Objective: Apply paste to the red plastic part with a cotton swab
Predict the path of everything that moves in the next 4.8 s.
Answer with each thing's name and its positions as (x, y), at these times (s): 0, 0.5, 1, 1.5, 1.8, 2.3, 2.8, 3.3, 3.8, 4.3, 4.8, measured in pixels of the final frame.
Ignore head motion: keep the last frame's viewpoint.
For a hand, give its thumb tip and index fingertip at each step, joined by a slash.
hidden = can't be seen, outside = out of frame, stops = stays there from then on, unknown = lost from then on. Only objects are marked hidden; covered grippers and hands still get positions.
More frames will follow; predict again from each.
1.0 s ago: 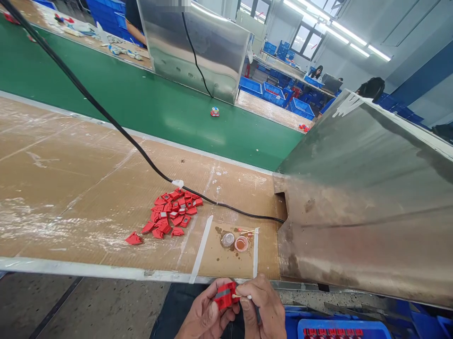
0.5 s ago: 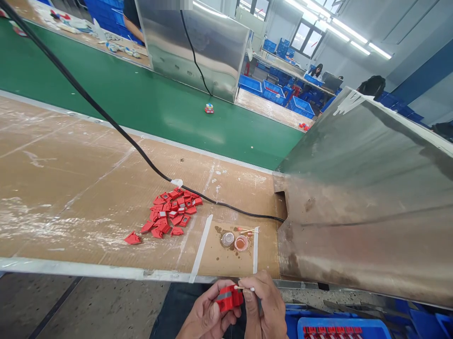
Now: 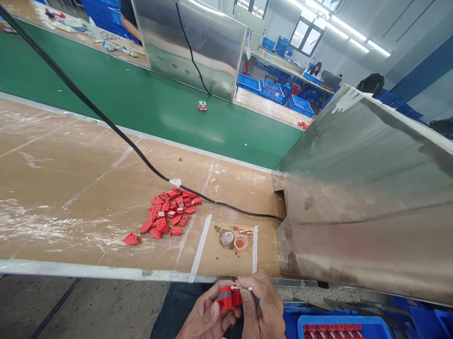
red plastic part with gray stripe: (229, 299) (227, 296) (225, 297) (224, 293) (224, 293) (224, 293) (223, 291) (225, 290) (224, 292) (224, 304) (224, 305)
cotton swab: (241, 288) (239, 291) (239, 297) (235, 303) (238, 303) (234, 303) (237, 304) (237, 305) (245, 309) (238, 330) (235, 321)
left hand: (219, 304)/(236, 287) (214, 298)/(232, 284) (214, 296)/(229, 283) (213, 292)/(228, 284) (213, 292)/(228, 285) (212, 292)/(229, 288) (211, 290)/(228, 285) (214, 294)/(228, 282) (213, 297)/(228, 281) (209, 313)/(230, 288) (212, 308)/(233, 288)
right hand: (245, 290)/(235, 285) (246, 294)/(235, 291) (245, 300)/(233, 296) (239, 308)/(229, 302) (245, 307)/(235, 296) (239, 308)/(229, 300) (243, 306)/(234, 297) (241, 313)/(234, 305) (253, 312)/(246, 307) (243, 329)/(233, 327) (238, 330)/(231, 322)

